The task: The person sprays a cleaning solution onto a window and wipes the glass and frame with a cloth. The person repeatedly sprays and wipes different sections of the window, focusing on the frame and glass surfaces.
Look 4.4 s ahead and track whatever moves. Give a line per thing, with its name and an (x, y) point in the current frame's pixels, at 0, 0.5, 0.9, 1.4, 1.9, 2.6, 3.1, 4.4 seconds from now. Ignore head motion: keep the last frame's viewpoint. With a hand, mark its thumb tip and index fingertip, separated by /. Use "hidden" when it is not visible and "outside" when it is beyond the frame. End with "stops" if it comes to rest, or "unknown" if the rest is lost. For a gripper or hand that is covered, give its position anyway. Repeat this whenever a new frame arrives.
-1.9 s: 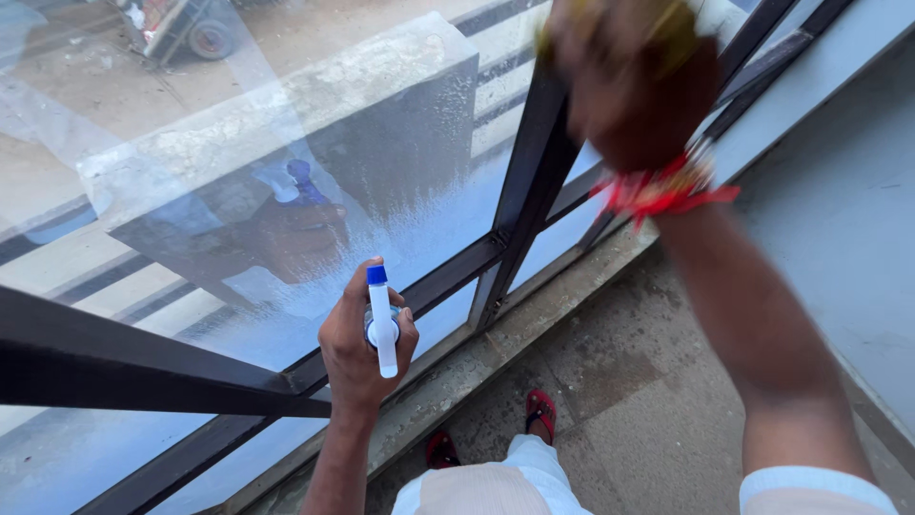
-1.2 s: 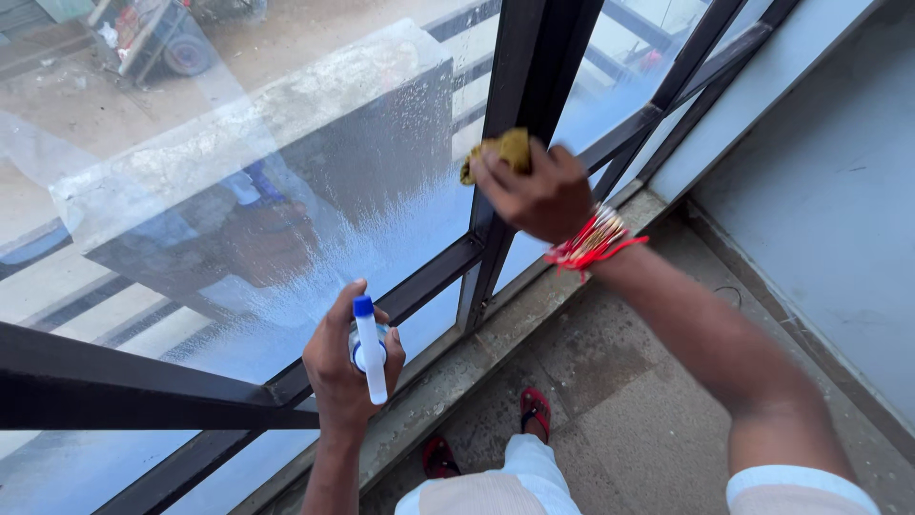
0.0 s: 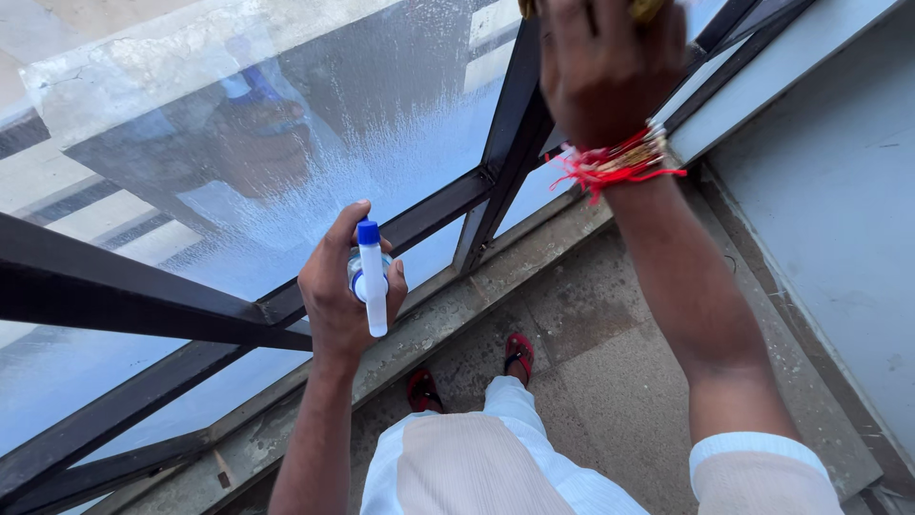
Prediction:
spray bottle with white and blue trigger head: (370, 280) (376, 275) (390, 273) (392, 270) (378, 260) (400, 249) (385, 252) (345, 253)
yellow cleaning cloth: (629, 9) (503, 159) (473, 174) (487, 173) (483, 185) (463, 204) (492, 203) (479, 213)
left hand: (394, 261)/(362, 205) (401, 259)/(368, 199) (410, 258)/(380, 196) (413, 252)/(387, 192) (403, 236)/(370, 176) (419, 235)/(375, 176) (407, 234)/(358, 176) (377, 239)/(335, 175)
right hand: (548, 27)/outside (496, 175)/(492, 165) (458, 197)/(452, 185) (496, 200)/(490, 167) (491, 206)/(486, 171) (476, 230)/(474, 195) (487, 227)/(498, 189) (483, 207)/(486, 201)

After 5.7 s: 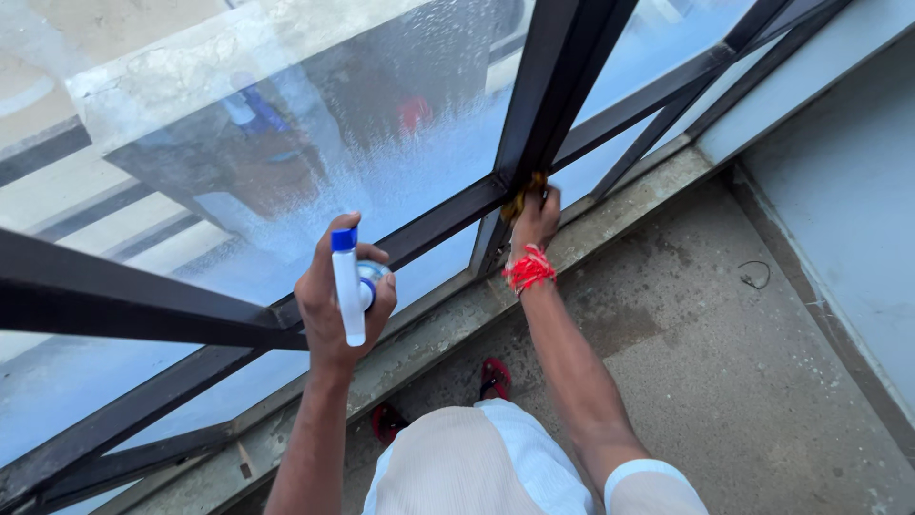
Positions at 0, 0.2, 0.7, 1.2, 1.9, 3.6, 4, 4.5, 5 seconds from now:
spray bottle with white and blue trigger head: (357, 289) (356, 287) (352, 287) (359, 292) (350, 294) (360, 306) (357, 315) (299, 309) (299, 318)
yellow cleaning cloth: (526, 195) (553, 142) (551, 141) (475, 204) (479, 90) hidden outside outside outside
left hand: (384, 272)/(354, 212) (383, 269)/(352, 211) (379, 272)/(349, 214) (389, 271)/(355, 208) (380, 279)/(339, 217) (391, 292)/(359, 226) (385, 299)/(351, 235) (331, 287)/(275, 237) (321, 291)/(261, 250)
right hand: (537, 178)/(535, 180) (563, 136)/(559, 136) (565, 136)/(561, 138) (474, 198)/(479, 191) (427, 142)/(469, 94) unknown

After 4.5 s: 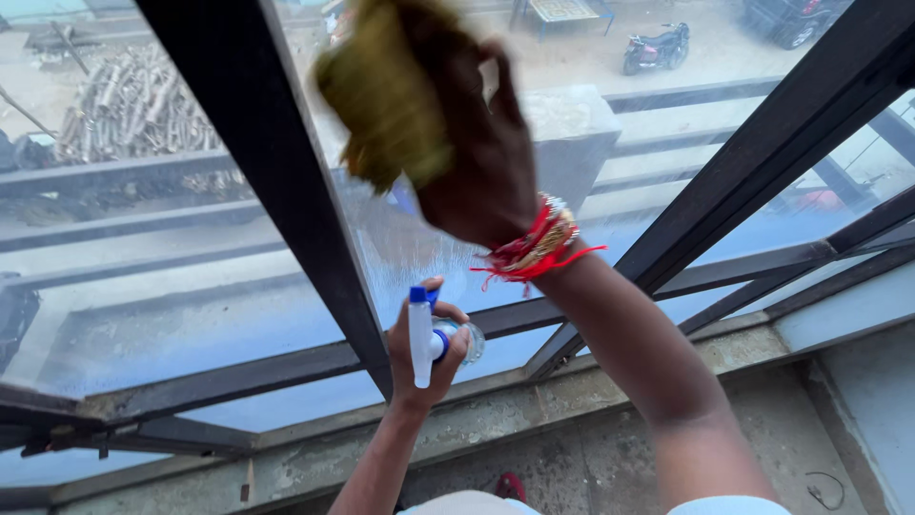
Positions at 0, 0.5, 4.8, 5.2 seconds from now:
spray bottle with white and blue trigger head: (435, 342) (434, 349) (491, 335) (583, 303)
yellow cleaning cloth: (383, 97) outside hidden outside
left hand: (462, 332)/(440, 281) (453, 333)/(431, 287) (513, 318)/(488, 275) (602, 289)/(582, 244)
right hand: (424, 141)/(424, 83) (377, 29)/outside unknown

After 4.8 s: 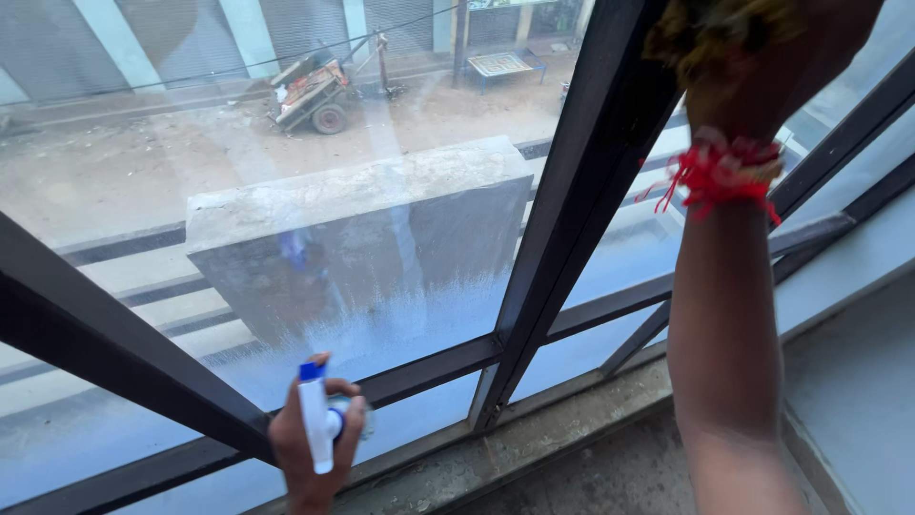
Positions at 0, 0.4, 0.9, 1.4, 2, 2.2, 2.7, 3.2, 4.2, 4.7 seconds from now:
spray bottle with white and blue trigger head: (327, 421) (421, 371) (444, 349) (443, 347) (449, 342) (449, 343) (443, 341) (441, 344) (442, 345) (448, 348)
yellow cleaning cloth: hidden (655, 93) (672, 125) (611, 226) (610, 227) (606, 227) (601, 236) (618, 203) (577, 270) (603, 239)
left hand: (354, 396)/(322, 355) (443, 351)/(414, 309) (461, 338)/(433, 295) (461, 335)/(428, 291) (463, 330)/(433, 284) (462, 330)/(435, 284) (460, 330)/(428, 285) (460, 334)/(429, 288) (463, 336)/(430, 292) (467, 335)/(435, 293)

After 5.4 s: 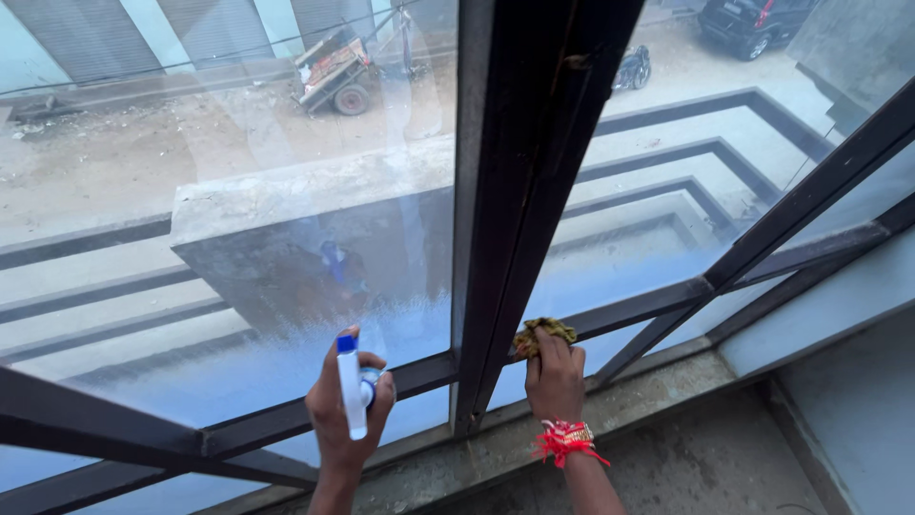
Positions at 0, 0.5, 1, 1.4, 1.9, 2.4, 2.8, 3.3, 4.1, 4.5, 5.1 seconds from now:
spray bottle with white and blue trigger head: (359, 389) (361, 412) (399, 476) (478, 461) (506, 441) (593, 412) (599, 431) (621, 404) (613, 341) (614, 324) (637, 299)
yellow cleaning cloth: (543, 336) (615, 322) (626, 314) (624, 333) (672, 307) (661, 317) (727, 279) (806, 211) (728, 302) (697, 313) (694, 319)
left hand: (384, 374)/(353, 328) (387, 390)/(352, 345) (422, 468)/(404, 412) (496, 480)/(497, 431) (516, 447)/(522, 411) (614, 412)/(599, 370) (620, 428)/(602, 379) (643, 401)/(638, 344) (631, 327)/(628, 278) (633, 313)/(616, 268) (658, 292)/(634, 245)
right hand: (537, 356)/(539, 328) (596, 339)/(606, 317) (615, 336)/(625, 308) (614, 355)/(627, 323) (646, 319)/(664, 305) (660, 344)/(666, 310) (700, 290)/(753, 263) (780, 228)/(835, 190) (728, 328)/(728, 280) (709, 339)/(705, 298) (691, 332)/(703, 296)

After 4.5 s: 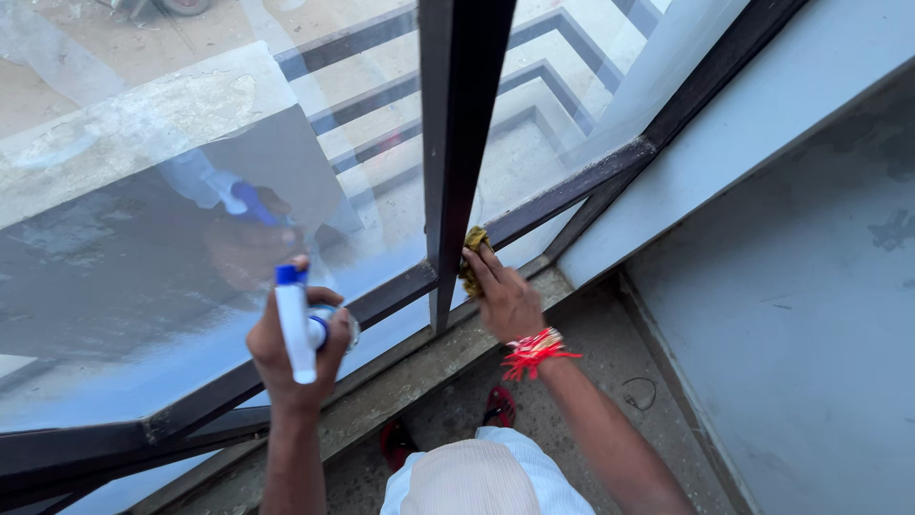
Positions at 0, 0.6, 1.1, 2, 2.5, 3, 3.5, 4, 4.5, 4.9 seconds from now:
spray bottle with white and blue trigger head: (310, 328) (339, 291) (348, 286) (330, 299) (318, 304) (314, 304) (308, 314) (357, 311) (344, 309) (334, 310)
yellow cleaning cloth: (473, 260) (482, 261) (480, 253) (477, 257) (473, 258) (482, 247) (545, 209) (621, 171) (648, 153) (606, 185)
left hand: (341, 306)/(305, 259) (372, 274)/(330, 224) (377, 270)/(338, 221) (363, 283)/(323, 233) (353, 289)/(309, 239) (349, 290)/(304, 239) (341, 299)/(293, 252) (384, 294)/(328, 251) (373, 297)/(317, 252) (360, 301)/(308, 257)
right hand: (490, 283)/(475, 245) (482, 274)/(487, 236) (493, 263)/(484, 219) (494, 285)/(479, 229) (489, 284)/(476, 233) (493, 269)/(490, 228) (536, 239)/(552, 189) (609, 202)/(628, 152) (639, 186)/(660, 133) (605, 210)/(630, 160)

